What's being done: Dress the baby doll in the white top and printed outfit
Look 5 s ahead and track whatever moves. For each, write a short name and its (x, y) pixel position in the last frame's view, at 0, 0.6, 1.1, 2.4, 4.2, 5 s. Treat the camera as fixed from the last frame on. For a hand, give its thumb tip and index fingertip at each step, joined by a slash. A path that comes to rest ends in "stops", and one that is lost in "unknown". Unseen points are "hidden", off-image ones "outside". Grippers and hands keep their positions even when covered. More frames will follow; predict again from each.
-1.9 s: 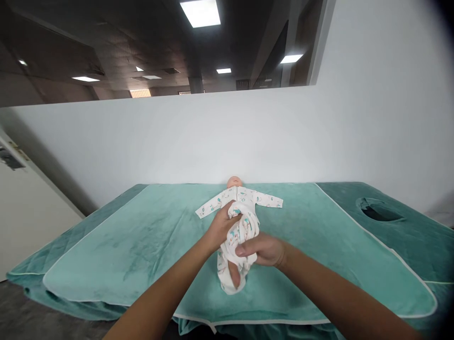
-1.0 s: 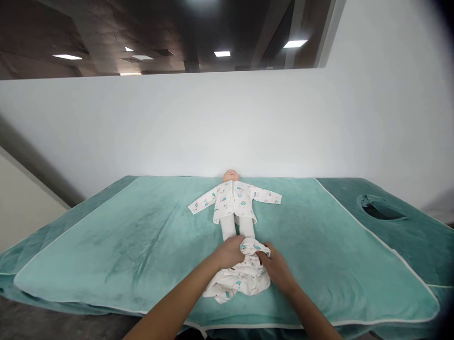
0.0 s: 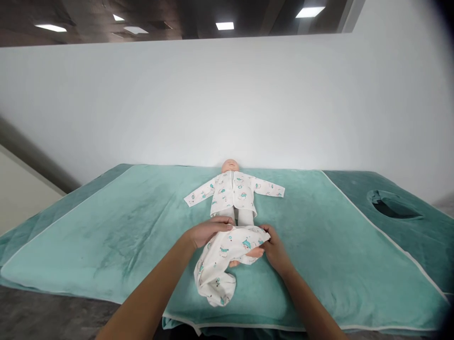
white printed baby pants: (226, 254) (231, 258) (234, 263) (223, 247) (225, 241) (227, 242)
left hand: (232, 227)/(231, 230) (241, 237)/(238, 236) (252, 260)/(250, 253) (216, 223)/(224, 221) stops

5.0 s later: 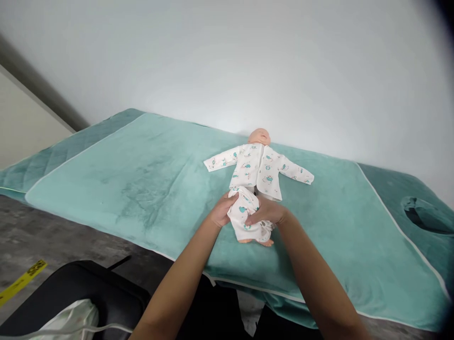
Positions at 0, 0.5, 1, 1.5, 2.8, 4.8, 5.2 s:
white printed baby pants: (248, 216) (250, 222) (245, 236) (248, 232) (249, 220) stops
left hand: (241, 194)/(245, 194) (242, 213)/(242, 208) (253, 240)/(250, 229) (252, 234)/(252, 225) (238, 183)/(234, 174) unknown
right hand: (247, 223)/(242, 212) (252, 230)/(246, 221) (249, 226)/(249, 226) (252, 224)/(250, 220) (264, 190)/(263, 181) (294, 198)/(290, 203) (273, 214)/(272, 213)

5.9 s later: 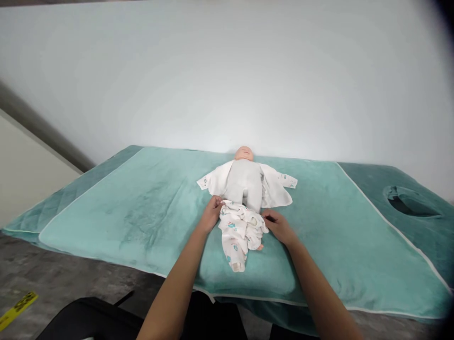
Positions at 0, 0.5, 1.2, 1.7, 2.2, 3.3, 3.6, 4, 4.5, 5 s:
white printed baby pants: (240, 230) (241, 229) (240, 214) (241, 210) (242, 208) (244, 213) (241, 213) (242, 209) stops
baby doll: (244, 191) (244, 191) (244, 191) (244, 191) (244, 191) (246, 187) (244, 186) (244, 181) stops
left hand: (226, 202)/(223, 205) (225, 203)/(220, 205) (229, 181)/(230, 179) (227, 173)/(230, 171) (231, 175)/(229, 177) (231, 177)/(229, 175) (227, 175)/(231, 170) (229, 169)/(230, 169) (227, 168)/(229, 170) (233, 168)/(233, 169)
right hand: (262, 218)/(263, 222) (260, 209)/(258, 210) (262, 178)/(262, 181) (257, 172)/(258, 174) (255, 172)/(259, 179) (259, 179)/(260, 176) (259, 182)/(259, 179) (261, 176)/(257, 172) (263, 168)/(262, 173) (255, 171)/(257, 173)

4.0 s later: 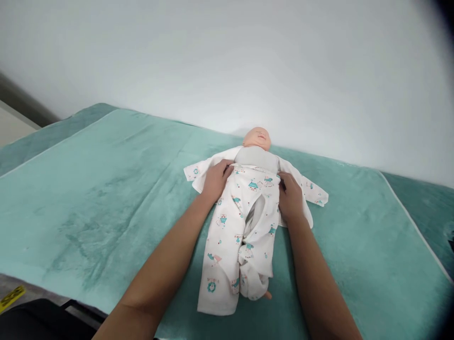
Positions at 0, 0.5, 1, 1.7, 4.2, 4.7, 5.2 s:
white printed baby pants: (243, 227) (247, 222) (246, 225) (249, 217) (247, 217) (247, 211) (246, 217)
right hand: (279, 183)/(274, 175) (285, 172)/(280, 178) (272, 176)/(275, 178) (274, 162)/(276, 162) (267, 180)/(263, 181) (267, 180)/(263, 180) (276, 200)/(277, 190)

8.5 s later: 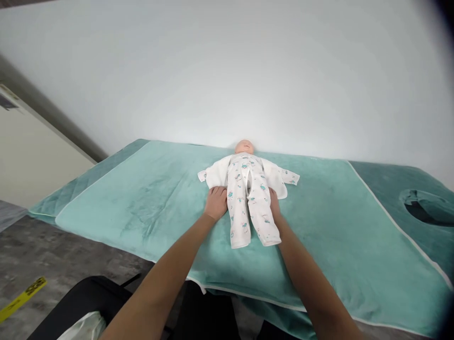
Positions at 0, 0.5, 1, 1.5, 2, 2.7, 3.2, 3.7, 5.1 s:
white printed baby top: (246, 175) (246, 175) (248, 179) (245, 177) (245, 180) (246, 180) (246, 183) (250, 189) (247, 193)
left hand: (226, 197)/(229, 197) (219, 206)/(222, 205) (206, 185)/(203, 181) (207, 187)/(206, 181) (207, 186)/(205, 181) (215, 170)/(216, 173) (245, 158)/(243, 165) (243, 157)/(246, 157) (244, 152)/(246, 154)

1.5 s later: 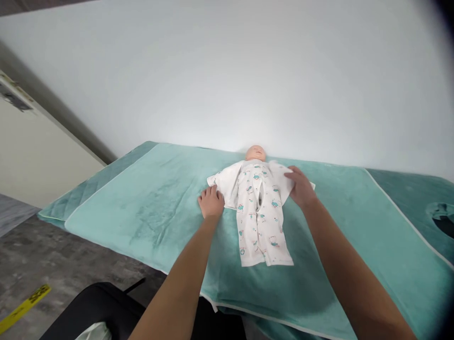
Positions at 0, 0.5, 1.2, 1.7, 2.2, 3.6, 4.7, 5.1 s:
left hand: (218, 193)/(216, 186) (218, 192)/(215, 186) (228, 176)/(229, 180) (261, 165)/(258, 172) (256, 163)/(259, 162) (258, 158)/(260, 160) stops
right hand: (274, 179)/(277, 181) (273, 191)/(273, 195) (291, 184)/(290, 191) (284, 182)/(282, 188) (275, 184)/(277, 192) (261, 158)/(260, 161) (261, 162)/(261, 161) (258, 163)/(257, 163)

